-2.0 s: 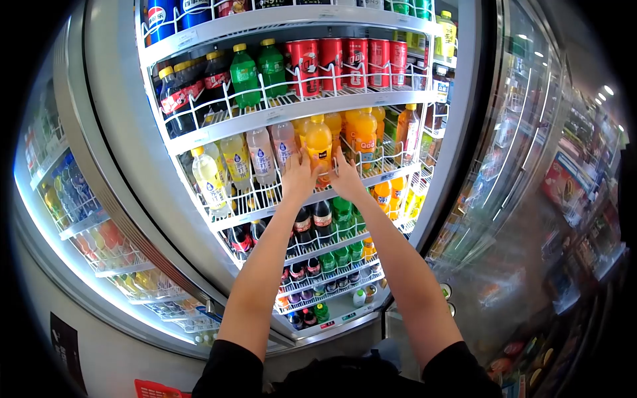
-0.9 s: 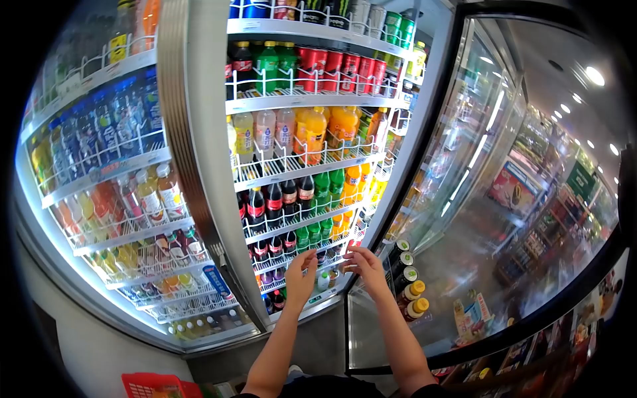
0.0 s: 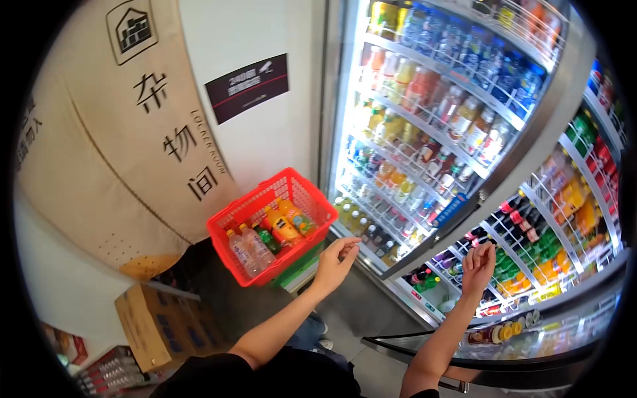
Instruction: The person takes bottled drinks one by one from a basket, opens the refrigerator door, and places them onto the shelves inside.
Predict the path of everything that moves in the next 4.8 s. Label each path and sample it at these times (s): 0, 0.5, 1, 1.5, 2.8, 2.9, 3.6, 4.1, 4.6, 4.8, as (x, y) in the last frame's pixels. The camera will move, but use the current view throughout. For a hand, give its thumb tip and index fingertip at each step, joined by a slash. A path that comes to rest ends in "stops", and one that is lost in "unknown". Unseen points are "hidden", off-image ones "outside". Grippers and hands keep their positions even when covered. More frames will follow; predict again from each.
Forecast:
orange juice bottle with black label: (282, 226) (282, 226) (282, 226) (282, 226) (267, 208) (270, 202) (398, 239) (460, 269) (441, 259) (433, 250)
glass refrigerator door: (518, 336) (518, 336) (518, 336) (518, 336) (518, 336) (518, 336) (518, 336) (518, 336) (518, 336) (558, 221)
left hand: (356, 249)/(357, 241) (282, 214)/(283, 209) (258, 211)/(257, 207) (267, 224)/(265, 225) (268, 213)/(260, 208) (269, 210)/(262, 201) (393, 253)/(390, 235) (457, 283)/(456, 271) (439, 269)/(441, 262) (430, 260)/(433, 254)
right hand: (496, 246)/(482, 256) (350, 214)/(338, 221) (299, 188)/(291, 192) (281, 214)/(280, 217) (271, 224)/(277, 203) (272, 218)/(278, 198) (394, 258)/(409, 238) (455, 287)/(470, 270) (486, 246)/(483, 240) (488, 221)/(482, 223)

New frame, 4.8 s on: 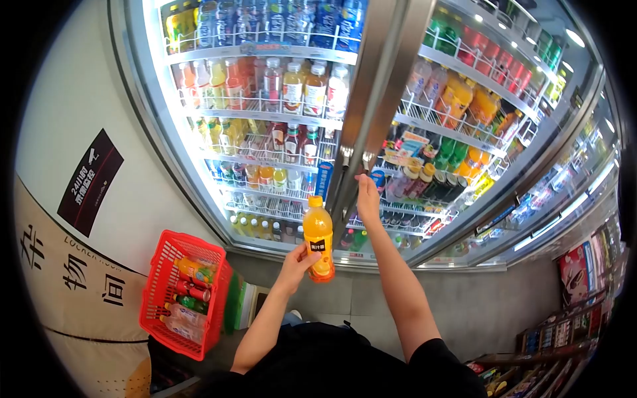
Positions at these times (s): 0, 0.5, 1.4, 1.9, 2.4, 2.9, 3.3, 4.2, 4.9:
orange juice bottle with black label: (318, 241) (290, 246) (315, 262) (348, 318) (390, 349) (416, 331) (435, 274) (459, 209) (499, 124)
glass refrigerator door: (443, 144) (381, 148) (417, 189) (516, 356) (532, 375) (556, 255) stops
left hand: (318, 254)/(320, 245) (288, 260)/(293, 248) (311, 278)/(317, 266) (343, 337)/(347, 321) (385, 366)/(390, 351) (412, 345)/(416, 334) (433, 286)/(433, 274) (455, 215)/(454, 209) (492, 132)/(493, 118)
right hand: (363, 176)/(360, 179) (365, 168)/(359, 186) (368, 237)/(372, 251) (390, 310)/(409, 309) (441, 353)/(467, 360) (443, 356)/(456, 349) (440, 288)/(446, 269) (462, 218)/(469, 208) (500, 138)/(509, 128)

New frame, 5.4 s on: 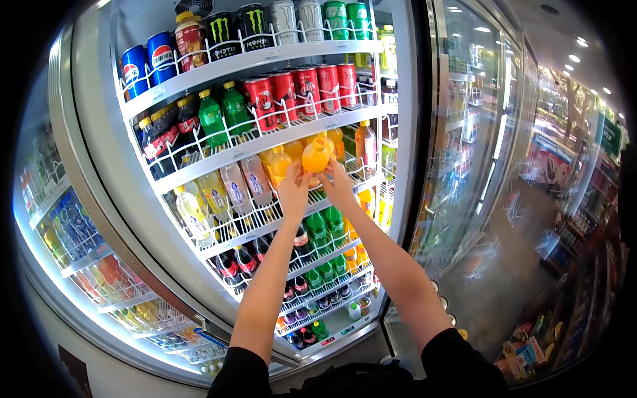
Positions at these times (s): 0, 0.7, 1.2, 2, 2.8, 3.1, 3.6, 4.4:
left hand: (310, 172)/(301, 160) (308, 184)/(300, 168) (310, 256)/(308, 242) (299, 359)/(302, 349) outside outside outside outside
right hand: (319, 174)/(326, 155) (318, 174)/(322, 162) (326, 235)/(327, 226) (360, 349)/(349, 348) (213, 392)/(213, 397) outside outside outside

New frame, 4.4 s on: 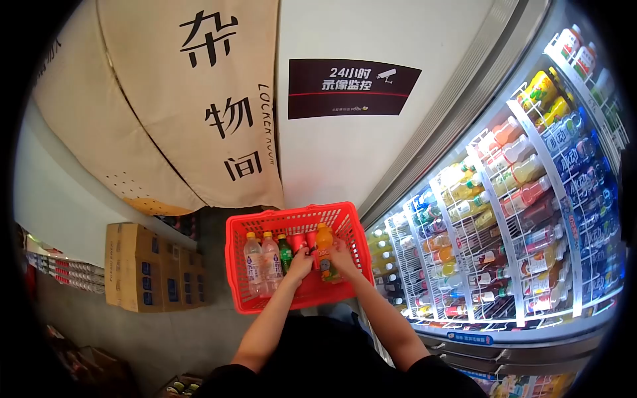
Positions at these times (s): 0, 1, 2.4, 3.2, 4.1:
Qoo orange drink bottle: (326, 253) (322, 243) outside (461, 379) (458, 374)
glass refrigerator door: (513, 384) (513, 384) (513, 384) (513, 384) outside
left hand: (310, 255)/(310, 249) (314, 243)/(314, 245) outside outside/(459, 382) (439, 394)/(454, 379)
right hand: (329, 245)/(333, 237) (320, 249)/(332, 235) outside (490, 387)/(490, 380) (481, 378)/(464, 381)

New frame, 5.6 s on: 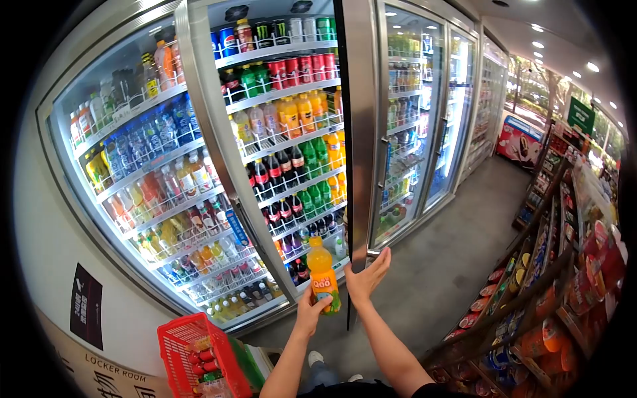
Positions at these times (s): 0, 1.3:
Qoo orange drink bottle: (322, 276) (324, 197)
glass refrigerator door: (362, 164) (420, 132)
left hand: (331, 297)/(322, 280) (324, 208)/(320, 200)
right hand: (354, 262)/(387, 248) (330, 206)/(330, 198)

